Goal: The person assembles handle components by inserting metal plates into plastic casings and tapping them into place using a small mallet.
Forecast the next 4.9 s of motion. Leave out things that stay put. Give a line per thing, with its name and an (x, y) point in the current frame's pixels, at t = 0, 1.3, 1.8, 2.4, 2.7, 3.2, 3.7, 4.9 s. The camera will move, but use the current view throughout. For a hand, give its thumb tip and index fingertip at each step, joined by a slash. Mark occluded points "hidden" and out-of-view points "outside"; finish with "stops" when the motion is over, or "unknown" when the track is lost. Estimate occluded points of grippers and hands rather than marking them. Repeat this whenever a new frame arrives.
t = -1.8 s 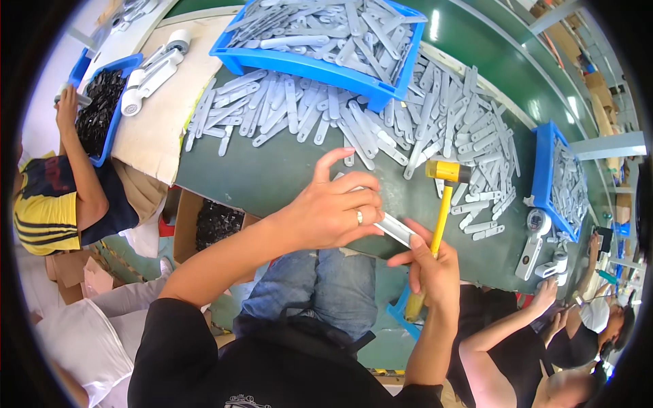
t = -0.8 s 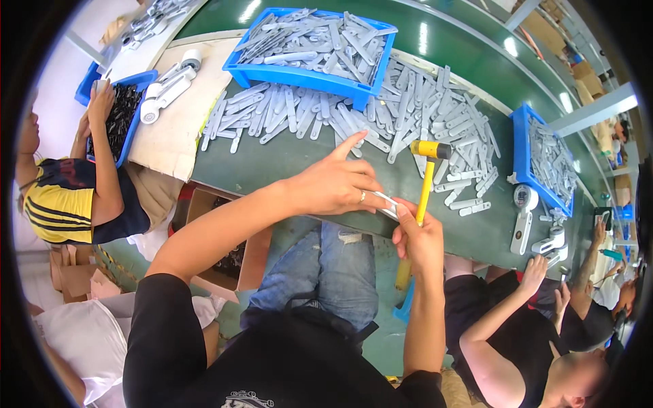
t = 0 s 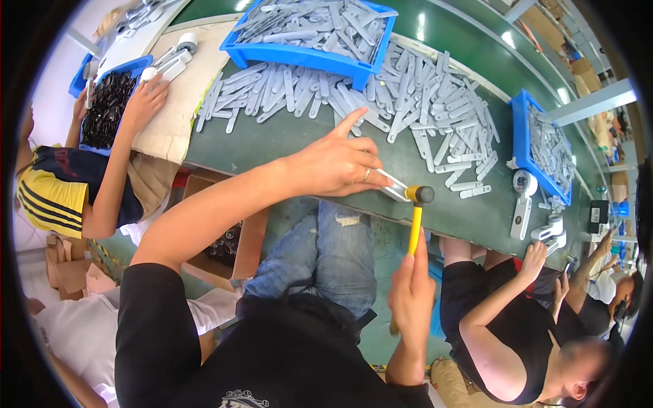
yellow mallet with black tip: (415, 233) (413, 222) (424, 227) (525, 227) (533, 245) (432, 193) (428, 186) (427, 189)
white plastic handle casing: (382, 182) (372, 175) (373, 171) (197, 100) (166, 88) (158, 87) stops
white plastic handle casing: (521, 204) (521, 204) (521, 204) (528, 204) (530, 212) (374, 180) (363, 175) (364, 175)
grey metal plate: (391, 186) (389, 182) (388, 179) (209, 93) hidden hidden hidden hidden
grey metal plate: hidden hidden hidden hidden hidden hidden (282, 83) (380, 183)
left hand: (374, 189)/(387, 188) (371, 184)/(394, 115) (373, 184)/(397, 118) (197, 114)/(192, 96) (166, 96)/(161, 84) (255, 97)/(257, 88) (276, 90)/(285, 85) (365, 193)/(381, 144)
right hand: (410, 265)/(425, 237) (402, 254)/(419, 221) (418, 258)/(437, 229) (515, 233)/(521, 224) (523, 234)/(540, 221) (423, 194)/(410, 187) (408, 192)/(410, 178) (402, 194)/(399, 184)

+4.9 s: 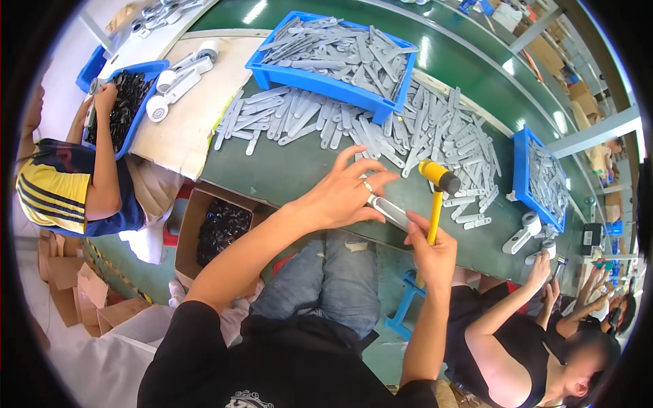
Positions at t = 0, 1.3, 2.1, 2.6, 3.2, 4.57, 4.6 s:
yellow mallet with black tip: (435, 219) (434, 229) (435, 219) (430, 211) (430, 216) (420, 258) (421, 258)
left hand: (378, 222)/(396, 178) (375, 227)/(376, 214) (379, 222)/(388, 190) (379, 223)/(381, 210) (374, 218)/(389, 215) (380, 221)/(404, 216) (380, 220)/(408, 202)
right hand: (412, 224)/(408, 214) (403, 236)/(402, 225) (411, 224)/(407, 217) (410, 225)/(408, 214) (406, 223)/(395, 219) (412, 283)/(424, 257) (414, 286)/(427, 259)

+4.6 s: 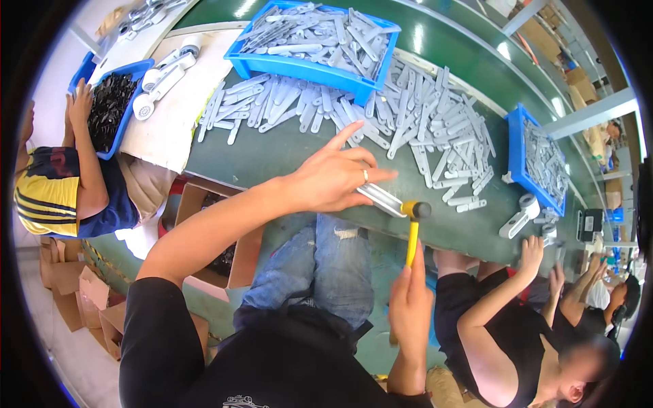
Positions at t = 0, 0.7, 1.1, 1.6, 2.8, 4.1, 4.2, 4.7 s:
yellow mallet with black tip: (412, 245) (394, 233) (420, 245) (496, 237) (414, 197) (421, 202) (418, 200) (424, 198)
white plastic handle casing: (369, 192) (367, 186) (377, 190) (169, 84) stops
white plastic handle casing: (519, 217) (519, 217) (519, 217) (516, 212) (353, 187) (361, 186) stops
grey metal plate: hidden hidden hidden hidden (323, 112) (376, 195) stops
left hand: (367, 204)/(395, 184) (369, 202)/(393, 133) (370, 199)/(399, 146) (181, 105)/(181, 89) (319, 114)/(331, 106) (357, 197)/(370, 164) (359, 197)/(371, 159) (359, 197)/(367, 153)
right hand: (405, 274)/(419, 245) (394, 267)/(409, 235) (412, 269)/(431, 241) (492, 244)/(497, 240) (401, 199)/(391, 197) (399, 212)/(397, 197) (397, 210)/(395, 195) (397, 205)/(392, 197)

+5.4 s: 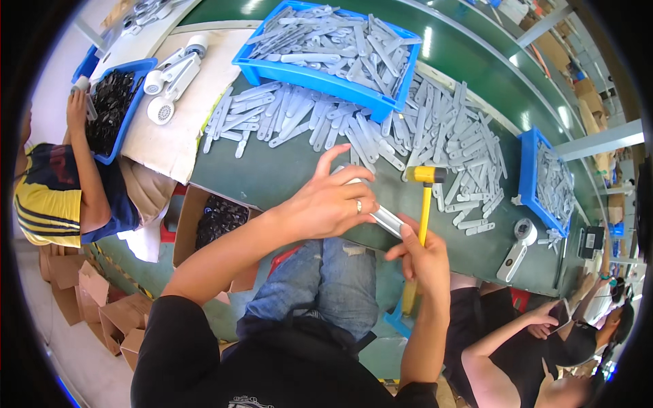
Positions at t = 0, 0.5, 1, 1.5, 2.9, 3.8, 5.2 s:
yellow mallet with black tip: (424, 219) (423, 219) (436, 229) (414, 268) (397, 254) (418, 272) (461, 252)
white plastic handle casing: (377, 213) (378, 214) (382, 218) (385, 221) (372, 215) (371, 218) (154, 104)
white plastic handle casing: (517, 250) (517, 250) (517, 250) (517, 250) (517, 250) (517, 250) (404, 225)
left hand: (369, 221)/(370, 212) (363, 220)/(369, 211) (365, 219)/(384, 222) (369, 218)/(385, 219) (369, 218)/(399, 158) (370, 218)/(404, 155) (237, 102)/(238, 92)
right hand: (402, 227)/(398, 221) (402, 222)/(390, 219) (425, 243)/(424, 223) (408, 291)/(430, 258) (392, 277)/(414, 242) (411, 292)/(432, 262) (448, 255)/(438, 242)

